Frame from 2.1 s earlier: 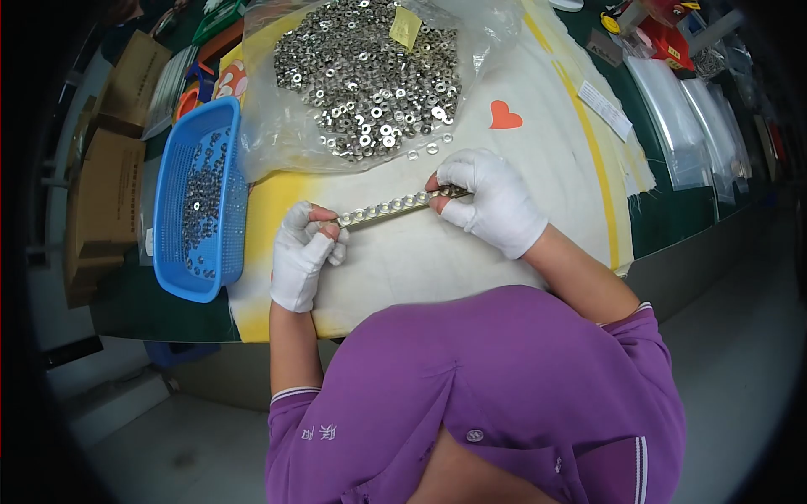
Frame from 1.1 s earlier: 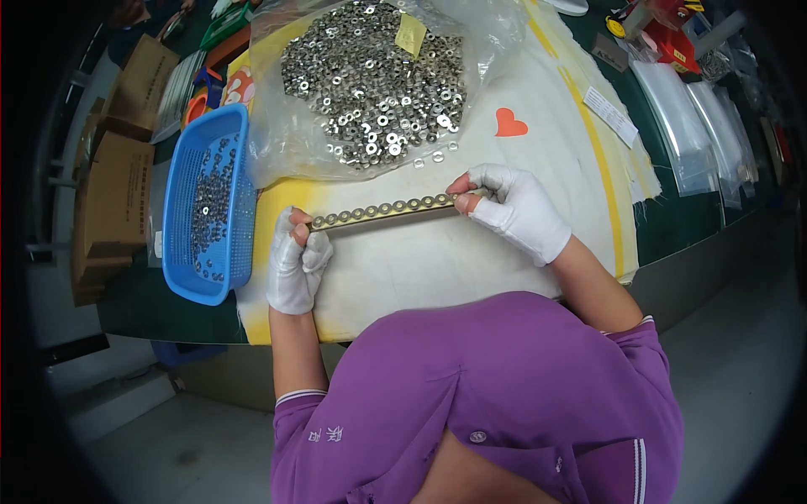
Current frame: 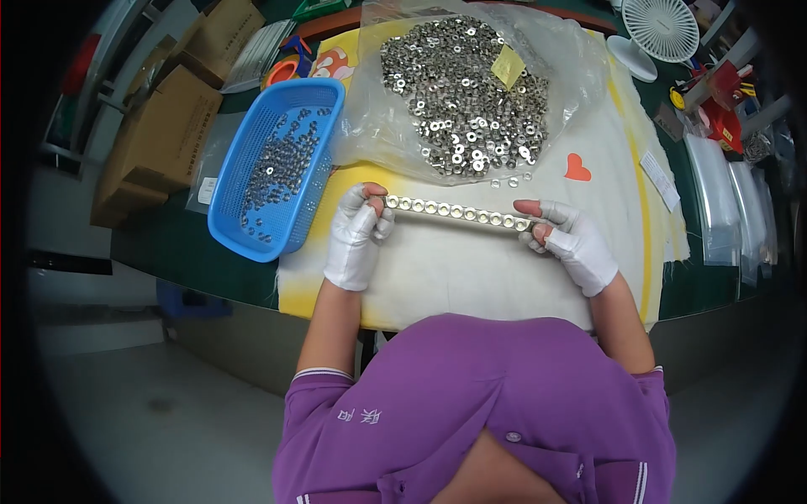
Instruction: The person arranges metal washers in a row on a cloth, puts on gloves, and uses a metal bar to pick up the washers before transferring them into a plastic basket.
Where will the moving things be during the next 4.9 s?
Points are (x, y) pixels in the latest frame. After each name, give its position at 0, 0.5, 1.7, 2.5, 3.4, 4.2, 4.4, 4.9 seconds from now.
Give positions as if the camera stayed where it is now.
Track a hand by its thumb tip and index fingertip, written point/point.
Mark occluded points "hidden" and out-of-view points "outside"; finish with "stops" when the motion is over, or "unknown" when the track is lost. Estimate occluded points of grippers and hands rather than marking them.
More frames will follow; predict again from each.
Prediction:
long yellow-faced metal bar: (456, 214) (300, 155) (581, 179) (538, 198) (534, 218) (526, 214) (535, 225) (536, 219)
row of metal washers: (455, 212) (291, 153) hidden hidden hidden hidden hidden hidden
row of metal washers: hidden hidden hidden (493, 208) (497, 234) (492, 236) stops
left hand: (377, 202)/(379, 190) (329, 164)/(360, 133) (441, 162)/(439, 140) (485, 252)/(502, 206) (485, 249)/(485, 230) (478, 243)/(472, 219) (484, 241)/(476, 218) (467, 240)/(459, 227)
right hand: (532, 224)/(518, 214) (345, 163)/(358, 200) (549, 191)/(555, 213) (529, 209)/(529, 192) (525, 229)/(526, 220) (519, 223)/(513, 209) (525, 229)/(513, 217) (526, 230)/(526, 221)

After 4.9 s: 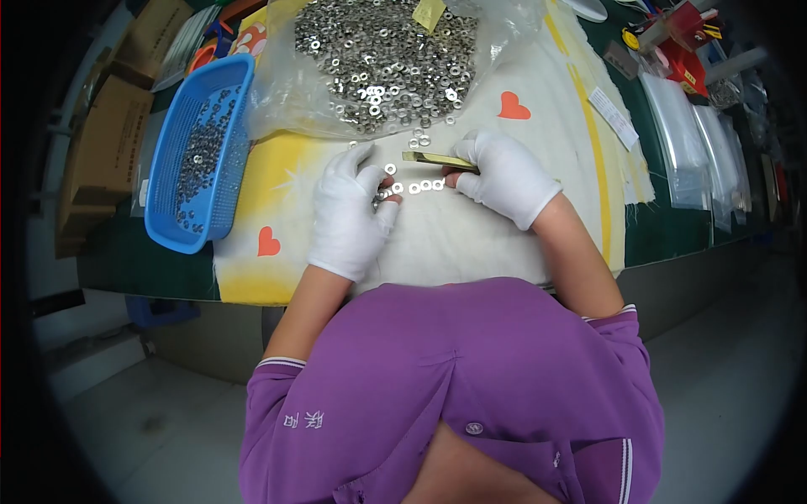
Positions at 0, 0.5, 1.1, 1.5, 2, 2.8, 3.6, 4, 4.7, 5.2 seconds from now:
long yellow-faced metal bar: (467, 164) (461, 159) (411, 166) (396, 172) (381, 159) (397, 167) (387, 170) (381, 170) (363, 169) (363, 181)
row of metal washers: (415, 188) (408, 190) (349, 194) (341, 195) (336, 196) (344, 195) (340, 207) (326, 210) (314, 212) (320, 213)
left hand: (390, 196)/(379, 183) (384, 198)/(377, 184) (351, 202)/(341, 185) (350, 197)/(340, 186) (338, 189)/(331, 181) (362, 197)/(344, 162) (342, 206)/(325, 179) (332, 207)/(321, 196) (325, 212)/(314, 201) (323, 208)/(315, 194)
right hand: (456, 178)/(456, 168) (455, 169)/(441, 155) (398, 180)/(396, 169) (385, 185)/(380, 169) (370, 171)/(361, 157) (396, 175)/(386, 171) (385, 179)/(368, 176) (372, 177)/(353, 171) (349, 182)/(347, 171) (350, 192)/(354, 180)

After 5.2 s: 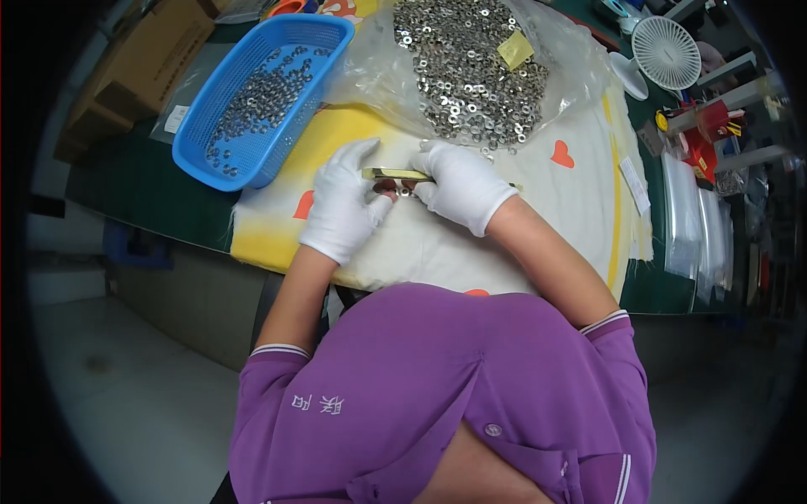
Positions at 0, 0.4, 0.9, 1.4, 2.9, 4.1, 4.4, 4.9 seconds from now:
long yellow-faced metal bar: (432, 178) (535, 146) (445, 187) (458, 198) (466, 190) stops
row of metal washers: (403, 192) (450, 195) (450, 195) hidden (475, 179) (484, 179) stops
left hand: (383, 191)/(380, 175) (369, 184)/(366, 165) (388, 194)/(386, 175) (388, 197)/(387, 183) (381, 171)/(391, 167) (378, 169)/(386, 165) stops
right hand: (419, 184)/(422, 175) (525, 149)/(520, 129) (482, 206)/(473, 181) (509, 213)/(508, 198) (526, 206)/(532, 201) stops

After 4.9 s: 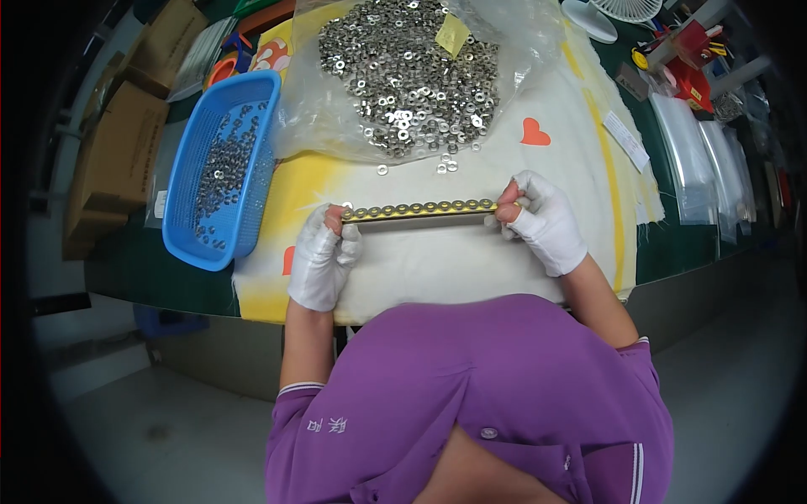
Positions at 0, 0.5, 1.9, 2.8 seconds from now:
long yellow-faced metal bar: (425, 210) (423, 210) (422, 207) (216, 185)
row of metal washers: (422, 207) (419, 206) (420, 206) (210, 187)
left hand: (328, 215)/(342, 207) (331, 216)/(342, 207) (338, 214)/(338, 205) (267, 185)/(282, 160)
right hand: (493, 211)/(501, 207) (494, 210)/(501, 205) (499, 200)/(492, 189) (274, 187)/(262, 129)

